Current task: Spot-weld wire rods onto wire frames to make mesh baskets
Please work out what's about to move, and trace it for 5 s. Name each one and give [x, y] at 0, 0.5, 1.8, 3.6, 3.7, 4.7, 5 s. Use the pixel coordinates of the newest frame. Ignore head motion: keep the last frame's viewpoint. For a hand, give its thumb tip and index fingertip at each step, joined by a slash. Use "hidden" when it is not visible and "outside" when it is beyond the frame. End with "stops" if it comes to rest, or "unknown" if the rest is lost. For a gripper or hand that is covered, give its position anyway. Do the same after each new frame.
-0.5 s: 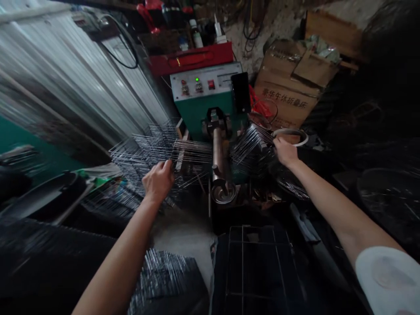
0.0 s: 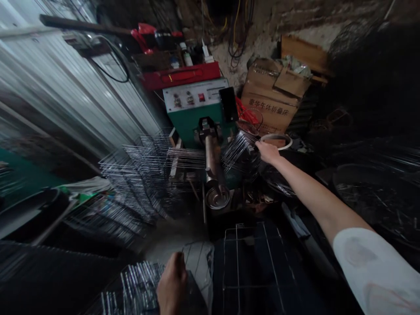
wire grid panel: [253, 265] [253, 265] [253, 265] [267, 284] [266, 281] [265, 284] [265, 288]
wire grid panel: [194, 267] hidden [204, 283] hidden hidden hidden hidden
right hand: [259, 150]/[256, 147] [257, 141]/[254, 139] unknown

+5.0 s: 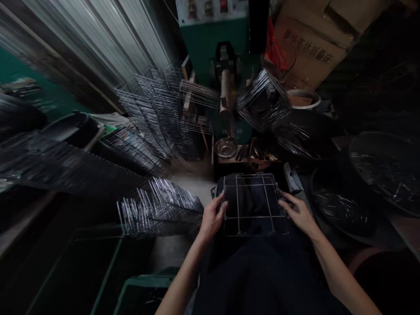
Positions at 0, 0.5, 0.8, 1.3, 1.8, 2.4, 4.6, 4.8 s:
wire grid panel: hidden hidden [196, 200] [261, 205] [257, 204] [251, 204] [255, 208] [255, 206]
left hand: [227, 202]/[226, 191] [230, 233]/[227, 193] [194, 201]/[187, 181] [225, 186]/[217, 166] [227, 193]/[228, 180] [234, 237]/[221, 186] [224, 197]/[223, 188] [226, 196]/[225, 187]
right hand: [280, 200]/[277, 190] [283, 225]/[279, 190] [290, 196]/[286, 184] [288, 184]/[287, 166] [275, 187]/[273, 174] [273, 226]/[278, 188] [289, 216]/[287, 225] [283, 203]/[281, 203]

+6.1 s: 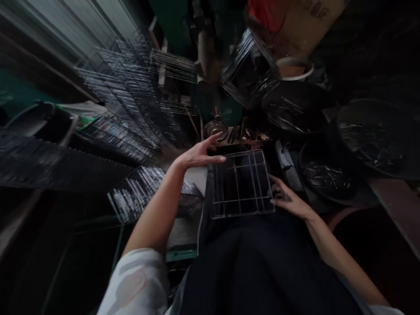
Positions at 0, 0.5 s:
left hand: [220, 161]/[220, 135] [237, 184]/[246, 135]
right hand: [270, 200]/[268, 176] [291, 204]/[281, 188]

